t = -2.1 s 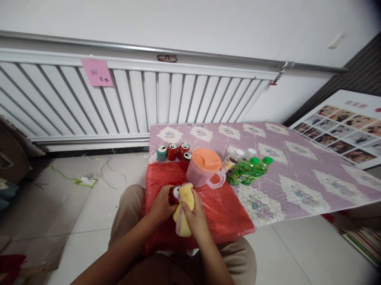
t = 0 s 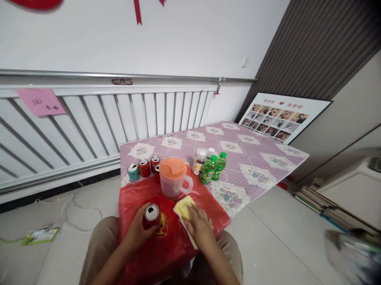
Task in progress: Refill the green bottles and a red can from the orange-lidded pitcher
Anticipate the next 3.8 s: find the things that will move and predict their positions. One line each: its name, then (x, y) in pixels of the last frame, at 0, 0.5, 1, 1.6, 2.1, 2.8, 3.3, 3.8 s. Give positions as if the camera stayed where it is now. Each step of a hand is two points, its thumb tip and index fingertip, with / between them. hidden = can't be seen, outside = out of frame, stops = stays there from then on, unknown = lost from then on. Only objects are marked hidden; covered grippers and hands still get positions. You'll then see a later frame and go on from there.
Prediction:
red drink can: (151, 217) (171, 228) (181, 227) (199, 217) (202, 212) (227, 198) (204, 184) (197, 178)
yellow cloth: (186, 214) (203, 218) (203, 218) (203, 218) (195, 216) (198, 212) (199, 210) (200, 206)
left hand: (153, 226)/(150, 204) (172, 242)/(170, 209) unknown
right hand: (188, 222)/(186, 208) (169, 247)/(172, 212) (176, 242)/(181, 211) (195, 224)/(201, 206) (196, 219)/(205, 206) (219, 200)/(227, 195) (199, 190)/(205, 181) (193, 183)/(199, 174)

